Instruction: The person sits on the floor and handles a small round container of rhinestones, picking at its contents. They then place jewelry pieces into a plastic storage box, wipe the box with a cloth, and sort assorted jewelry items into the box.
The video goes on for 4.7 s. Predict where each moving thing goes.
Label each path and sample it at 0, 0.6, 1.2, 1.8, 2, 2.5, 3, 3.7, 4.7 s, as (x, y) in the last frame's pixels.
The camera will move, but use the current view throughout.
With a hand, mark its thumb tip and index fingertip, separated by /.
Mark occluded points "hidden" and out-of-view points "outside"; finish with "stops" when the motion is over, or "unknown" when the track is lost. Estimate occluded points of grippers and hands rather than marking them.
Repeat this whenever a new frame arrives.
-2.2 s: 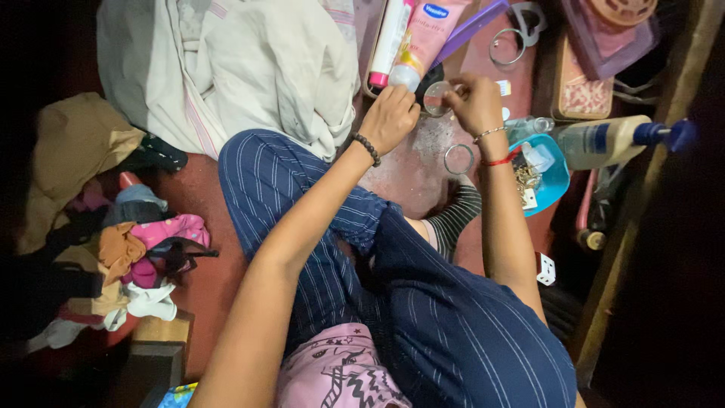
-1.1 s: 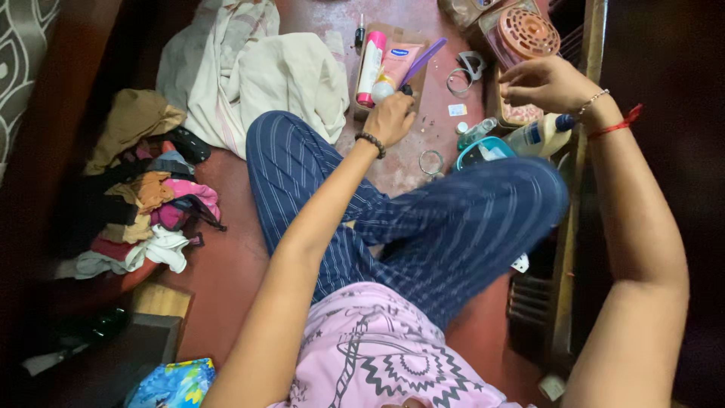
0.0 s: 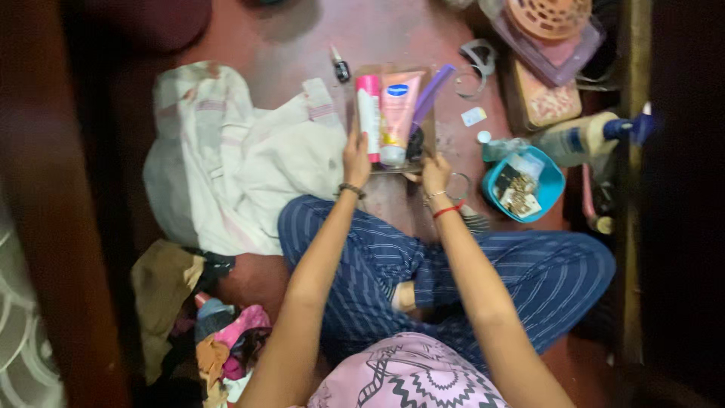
clear plastic box of toiletries: (394, 118) (472, 82) (467, 38) outside outside (335, 90) (294, 124) (275, 164) (325, 168)
white cloth with pink stripes: (240, 164) (240, 164) (240, 164) (421, 86) (479, 115) (444, 137) (444, 137) (444, 137) (455, 147)
left hand: (366, 135)/(358, 120) (421, 92)/(417, 77) (370, 88)/(315, 68) (461, 84)/(448, 58) (496, 94)/(489, 70) (347, 133)/(350, 136) (321, 147)/(321, 157) (357, 136)/(344, 121) (425, 127)/(403, 97)
right hand: (425, 157)/(423, 146) (483, 134)/(483, 112) (502, 83)/(496, 74) (544, 37)/(532, 33) (542, 36)/(530, 6) (390, 101)/(381, 81) (357, 123)/(354, 114) (378, 125)/(379, 106) (436, 153)/(488, 94)

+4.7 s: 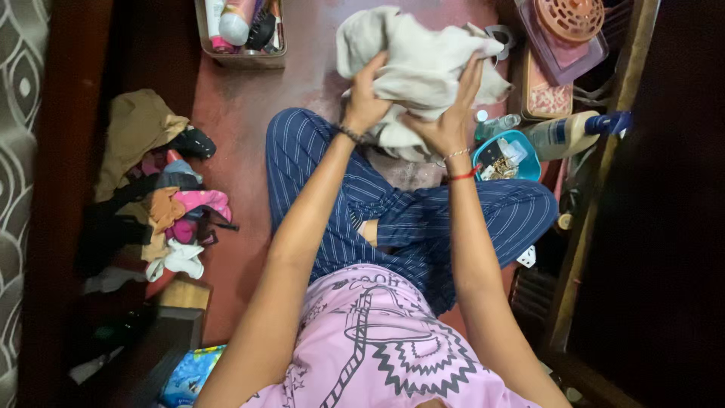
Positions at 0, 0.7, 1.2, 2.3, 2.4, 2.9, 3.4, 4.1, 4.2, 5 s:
white cloth with pink stripes: (417, 79) (438, 93) (401, 90) (299, 134) (296, 138) (329, 184) stops
translucent brown plastic storage box: hidden hidden hidden hidden hidden hidden hidden outside outside (439, 99)
green hair band: (469, 84) (469, 84) (469, 84) (469, 84) (469, 84) (469, 84) (457, 112) (487, 98) stops
left hand: (401, 90)/(386, 51) (373, 52)/(376, 17) (344, 49)/(351, 16) (401, 98)/(396, 62) (420, 105)/(420, 88) (405, 128)/(407, 112) (390, 155)/(394, 139) (393, 155)/(395, 139) (396, 151)/(395, 131) (384, 114)/(366, 108)
right hand: (406, 115)/(468, 62) (420, 89)/(426, 73) (399, 103)/(405, 88) (356, 153)/(362, 136) (330, 167)/(333, 151) (431, 138)/(434, 125) (440, 140)/(448, 132) (483, 41)/(503, 11) (467, 61)/(468, 45) (425, 141)/(420, 133)

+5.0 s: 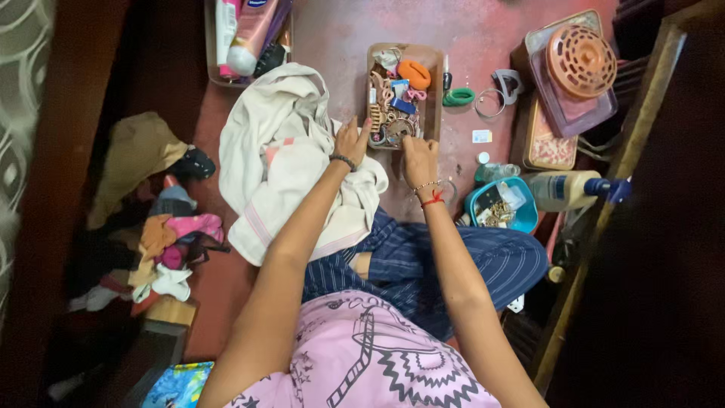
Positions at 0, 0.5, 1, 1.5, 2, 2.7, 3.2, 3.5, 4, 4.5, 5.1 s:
white cloth with pink stripes: (292, 164) (292, 164) (292, 164) (292, 164) (292, 164) (292, 161) (296, 156) (282, 164) (273, 253) stops
translucent brown plastic storage box: (403, 96) (400, 79) (389, 84) (396, 91) (397, 97) (469, 88) (444, 81) (387, 85) (366, 98) (360, 117) (371, 166)
left hand: (370, 122)/(354, 116) (368, 110)/(358, 102) (392, 114)/(362, 71) (404, 128)/(394, 79) (401, 140)/(387, 85) (372, 156)/(359, 146) (363, 158)/(342, 139) (339, 162)/(328, 146) (369, 119)/(355, 102) (408, 133)/(402, 121) (381, 142)/(389, 131)
right hand: (407, 151)/(402, 143) (416, 120)/(411, 113) (409, 131)/(408, 124) (404, 143)/(412, 128) (398, 148)/(406, 133) (456, 149)/(453, 124) (446, 128)/(447, 117) (408, 121)/(408, 118) (374, 156)/(375, 150) (424, 153)/(418, 150) (421, 164)/(431, 157)

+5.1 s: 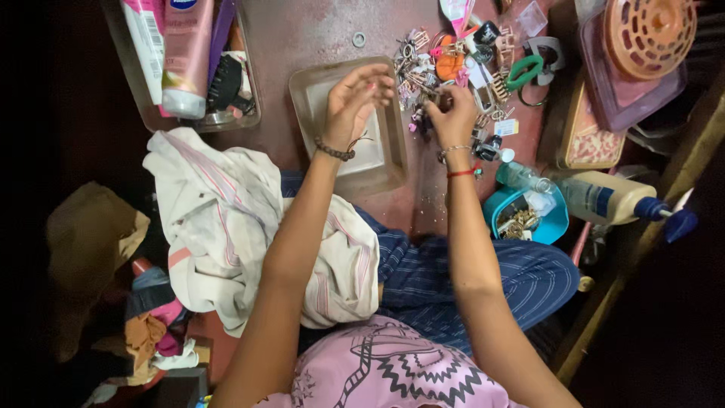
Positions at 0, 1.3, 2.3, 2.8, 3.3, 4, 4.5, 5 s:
small brown hair clip: (436, 99) (392, 109) (414, 97) (368, 99) hidden hidden hidden hidden
small pink butterfly hair clip: hidden hidden (439, 113) (391, 114) stops
small pale metallic hair clip: hidden hidden hidden hidden hidden (428, 105) (378, 94) (375, 99)
left hand: (374, 85)/(384, 67) (398, 99)/(390, 101) (410, 103)/(421, 91) (382, 88)/(374, 89) (388, 99)/(369, 72) (419, 102)/(427, 87) (397, 93)/(392, 82) (397, 73)/(394, 73)
right hand: (429, 102)/(442, 93) (421, 101)/(428, 91) (444, 113)/(451, 103) (392, 123)/(395, 101) (424, 105)/(437, 105) (439, 115)/(434, 105) (453, 102)/(455, 97) (432, 102)/(440, 95)

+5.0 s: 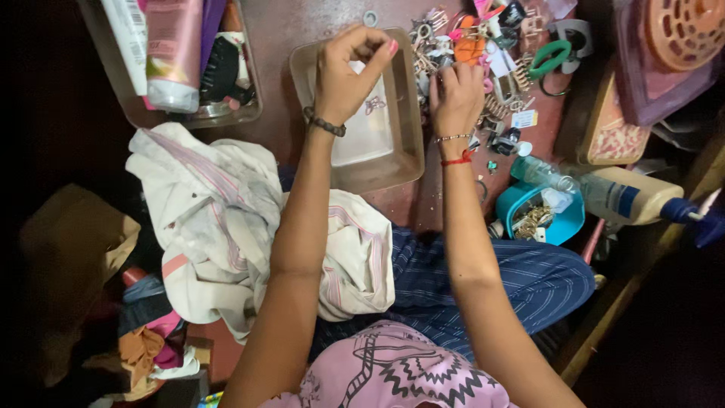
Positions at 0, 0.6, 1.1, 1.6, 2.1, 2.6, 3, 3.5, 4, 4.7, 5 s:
white cloth with pink stripes: (247, 229) (247, 229) (247, 229) (247, 229) (247, 229) (262, 208) (294, 358) (258, 292) (281, 202) (298, 222) (298, 224)
translucent brown plastic storage box: (357, 113) (357, 113) (357, 113) (357, 113) (375, 67) (375, 15) (336, 6) (420, 29) (415, 115) (384, 137) (392, 139)
left hand: (392, 47)/(389, 47) (369, 29)/(373, 24) (377, 23)/(375, 22) (363, 22)/(361, 17) (328, 46)/(311, 43) outside outside (346, 3)/(322, 0) (373, 63)/(350, 63) (344, 111)/(337, 110) (344, 117)/(342, 110)
right hand: (433, 81)/(441, 74) (463, 89)/(472, 78) (362, 95)/(364, 81) (436, 101)/(449, 93) (475, 81)/(489, 63) (375, 128)/(377, 100) (545, 123)/(569, 109) (405, 72)/outside (359, 73)/(364, 49) (368, 113)/(366, 88) (382, 117)/(410, 90)

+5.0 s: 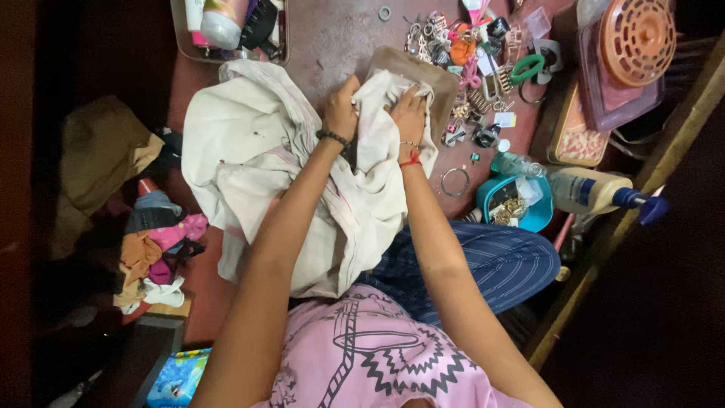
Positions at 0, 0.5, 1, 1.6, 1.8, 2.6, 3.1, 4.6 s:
white cloth with pink stripes: (306, 181) (300, 184) (295, 179) (297, 177) (297, 175) (308, 172) (294, 165) (319, 162)
translucent brown plastic storage box: (410, 100) (398, 117) (389, 108) (390, 104) (391, 101) (405, 111) (396, 91) (396, 85)
left hand: (356, 96)/(356, 88) (367, 74)/(368, 40) (359, 70)/(369, 49) (356, 69)/(364, 49) (356, 60)/(364, 39) (377, 73)/(387, 54) (365, 53)/(374, 32) (399, 44)/(386, 26)
right hand: (385, 109)/(413, 87) (370, 117)/(377, 96) (382, 126)/(392, 113) (384, 117)/(401, 100) (375, 126)/(381, 124) (365, 115)/(369, 110) (376, 145)/(382, 141) (394, 86)/(397, 67)

